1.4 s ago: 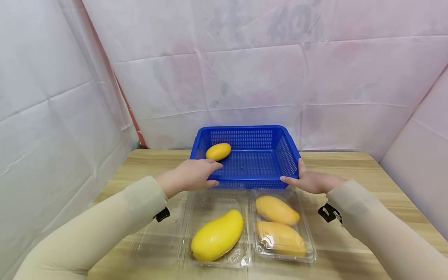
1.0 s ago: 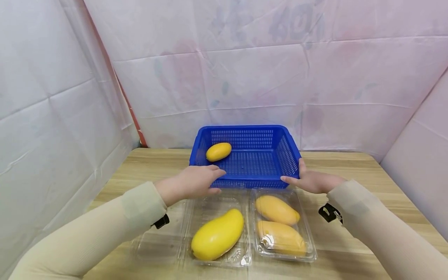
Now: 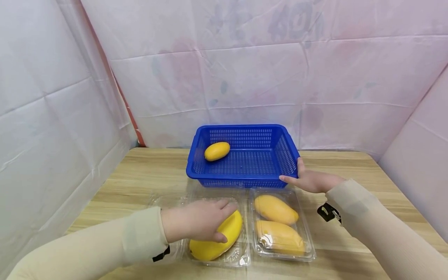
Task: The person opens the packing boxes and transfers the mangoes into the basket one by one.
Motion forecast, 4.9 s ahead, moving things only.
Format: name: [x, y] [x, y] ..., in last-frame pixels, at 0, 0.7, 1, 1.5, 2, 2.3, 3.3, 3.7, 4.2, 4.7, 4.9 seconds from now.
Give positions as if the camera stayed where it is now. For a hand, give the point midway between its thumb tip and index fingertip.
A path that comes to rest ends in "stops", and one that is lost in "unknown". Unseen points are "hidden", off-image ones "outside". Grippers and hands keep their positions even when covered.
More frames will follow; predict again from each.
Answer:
large yellow mango: [216, 236] [218, 235] [217, 235] [218, 235] [217, 235] [217, 234] [220, 233] [222, 227] [221, 223] [220, 218] [220, 217]
left hand: [239, 227] [240, 241] [237, 241] [236, 241] [235, 241] [235, 240] [237, 239] [236, 233] [235, 228] [233, 223] [233, 221]

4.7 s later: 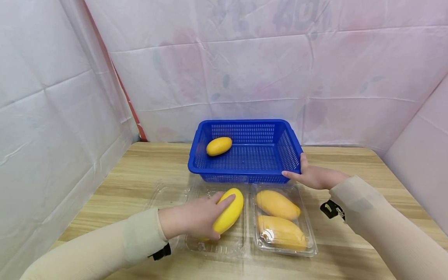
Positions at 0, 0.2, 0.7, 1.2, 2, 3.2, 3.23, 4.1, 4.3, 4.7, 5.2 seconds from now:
large yellow mango: [222, 214] [222, 212] [222, 208] [222, 203] [221, 198] [221, 191] [221, 191] [219, 181] [218, 180] [217, 176] [215, 171]
left hand: [234, 219] [235, 217] [235, 213] [233, 207] [233, 201] [231, 195] [231, 195] [230, 185] [229, 182] [227, 178] [225, 174]

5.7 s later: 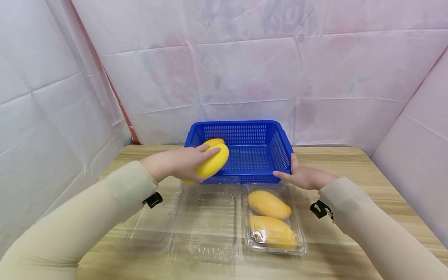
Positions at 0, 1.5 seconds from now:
large yellow mango: [207, 163] [210, 146]
left hand: [218, 164] [222, 144]

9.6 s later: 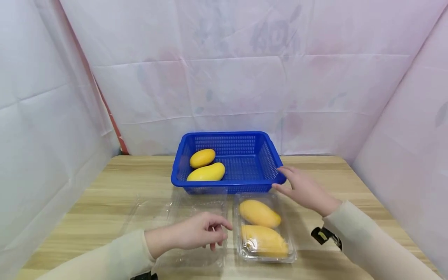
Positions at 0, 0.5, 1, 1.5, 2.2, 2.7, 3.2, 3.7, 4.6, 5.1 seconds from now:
left hand: [237, 237] [244, 247] [243, 248] [243, 250] [246, 254] [248, 247] [250, 249] [252, 249] [257, 245] [252, 249]
right hand: [282, 180] [256, 246] [253, 257] [253, 256] [254, 261] [262, 257] [261, 250] [259, 250] [264, 246] [268, 243]

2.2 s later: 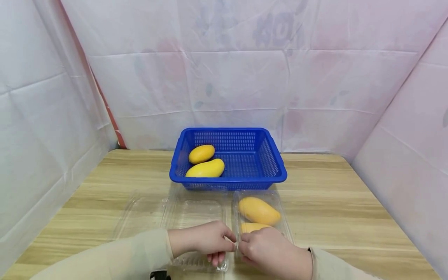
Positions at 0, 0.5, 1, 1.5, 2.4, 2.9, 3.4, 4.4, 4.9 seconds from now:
left hand: [244, 253] [246, 245] [249, 247] [251, 247] [256, 244] [251, 248] [250, 256] [246, 212] [248, 210]
right hand: [253, 260] [261, 256] [260, 249] [259, 249] [264, 246] [267, 243] [265, 251] [264, 267] [259, 214]

